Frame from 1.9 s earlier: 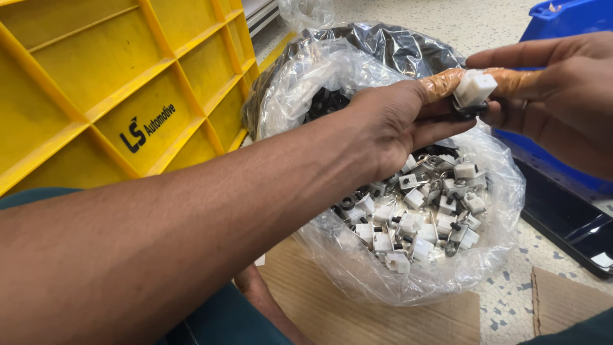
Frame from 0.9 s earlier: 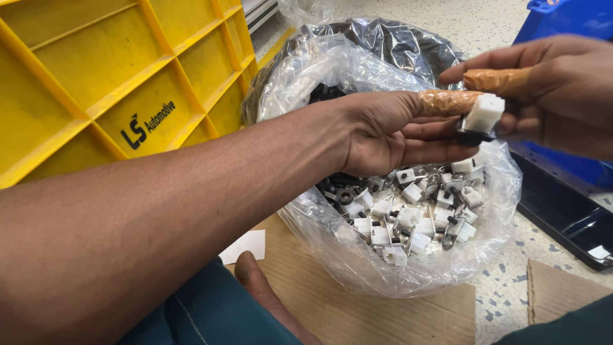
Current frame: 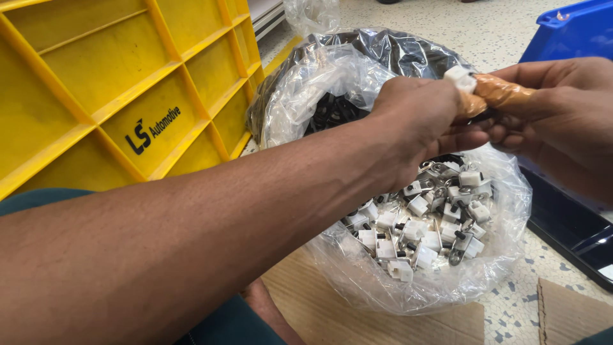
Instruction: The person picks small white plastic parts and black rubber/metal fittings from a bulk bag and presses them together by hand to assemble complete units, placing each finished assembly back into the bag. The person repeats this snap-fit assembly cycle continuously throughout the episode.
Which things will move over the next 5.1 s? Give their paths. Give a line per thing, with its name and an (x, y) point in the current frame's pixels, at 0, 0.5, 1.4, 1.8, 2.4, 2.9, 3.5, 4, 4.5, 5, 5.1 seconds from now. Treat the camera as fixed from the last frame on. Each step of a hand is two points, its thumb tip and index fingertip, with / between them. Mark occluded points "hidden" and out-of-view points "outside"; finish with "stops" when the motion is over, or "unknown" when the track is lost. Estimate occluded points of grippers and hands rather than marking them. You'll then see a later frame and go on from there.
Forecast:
white plastic and black rubber assembly: (464, 86) (475, 95) (466, 80) (492, 57) hidden hidden hidden hidden hidden hidden hidden
white plastic part with metal bracket: (415, 231) (415, 231) (415, 231) (415, 231) (414, 229) (423, 217) (478, 91) (466, 95) (472, 115) (467, 88) (478, 81)
black rubber fitting: hidden hidden hidden hidden hidden hidden (438, 106) (432, 84) (469, 87) (457, 113) (456, 114)
left hand: (475, 100)/(482, 109) (480, 107)/(488, 110) (471, 97)/(460, 77) (461, 95)/(439, 80) (358, 199)/(363, 189) (376, 183)/(369, 161) (424, 88)/(431, 86) (429, 108)/(437, 100) (447, 93)/(467, 74) (449, 93)/(458, 108) (444, 101)/(453, 103)
right hand: (492, 85)/(476, 96) (504, 84)/(479, 84) (502, 76)/(476, 88) (532, 57)/(507, 68) (410, 254)/(392, 230) (406, 232)/(398, 221) (495, 96)/(479, 88) (476, 104)/(457, 95) (489, 104)/(460, 103) (480, 99)/(476, 78) (484, 96)/(478, 79)

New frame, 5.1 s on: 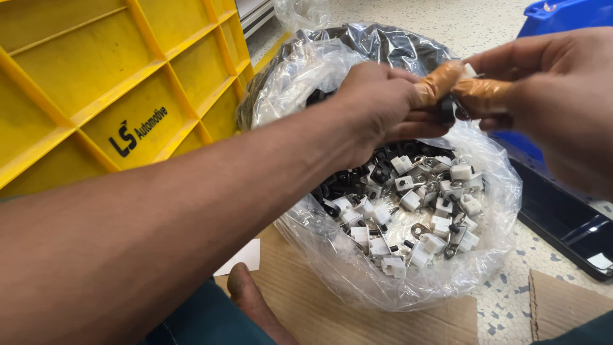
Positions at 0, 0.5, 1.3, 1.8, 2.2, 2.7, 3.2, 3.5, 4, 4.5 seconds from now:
white plastic part with metal bracket: (466, 74) (445, 72) (466, 94) (467, 84) (495, 76) (487, 89) (504, 117) (498, 130) (454, 74) (439, 82)
black rubber fitting: (446, 108) (443, 97) (464, 117) (464, 107) (476, 99) (480, 112) (495, 142) (491, 153) (446, 92) (461, 117)
left hand: (434, 95)/(443, 97) (430, 77)/(439, 75) (445, 85)/(456, 94) (447, 72)/(468, 82) (457, 67)/(457, 79) (468, 77)/(484, 91) (487, 101)/(491, 119) (479, 115)/(481, 129) (467, 97)/(457, 103) (453, 96)/(465, 109)
right hand: (473, 89)/(467, 72) (482, 87)/(458, 89) (480, 78)/(454, 80) (493, 65)/(465, 74) (501, 74)/(471, 68) (498, 71)/(459, 77) (498, 79)/(466, 80) (483, 90)/(448, 84) (482, 81)/(462, 94) (475, 86)/(454, 91)

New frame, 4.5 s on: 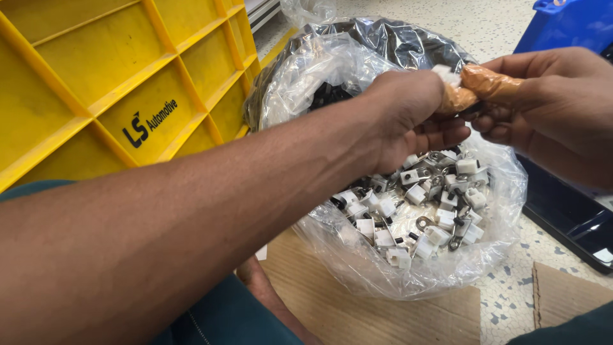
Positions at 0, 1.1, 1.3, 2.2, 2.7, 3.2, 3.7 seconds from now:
white plastic part with metal bracket: (446, 77) (467, 73) hidden hidden hidden hidden hidden
black rubber fitting: (467, 111) (485, 106) hidden hidden hidden hidden hidden
white plastic part with metal bracket: (438, 236) (438, 236) (438, 236) (433, 168) (490, 61) (457, 97) (470, 78)
black rubber fitting: hidden hidden hidden hidden (422, 89) (430, 112) (453, 94)
left hand: (460, 90)/(471, 104) (473, 84)/(468, 95) (368, 96)/(364, 99) (359, 184)/(356, 171) (421, 75)/(427, 87) (431, 95)/(437, 111) (440, 89)/(445, 81)
right hand: (482, 80)/(461, 86) (501, 57)/(474, 60) (507, 57)/(495, 42) (433, 169)/(432, 163) (526, 69)/(504, 51) (469, 105)/(471, 80) (483, 88)/(469, 76)

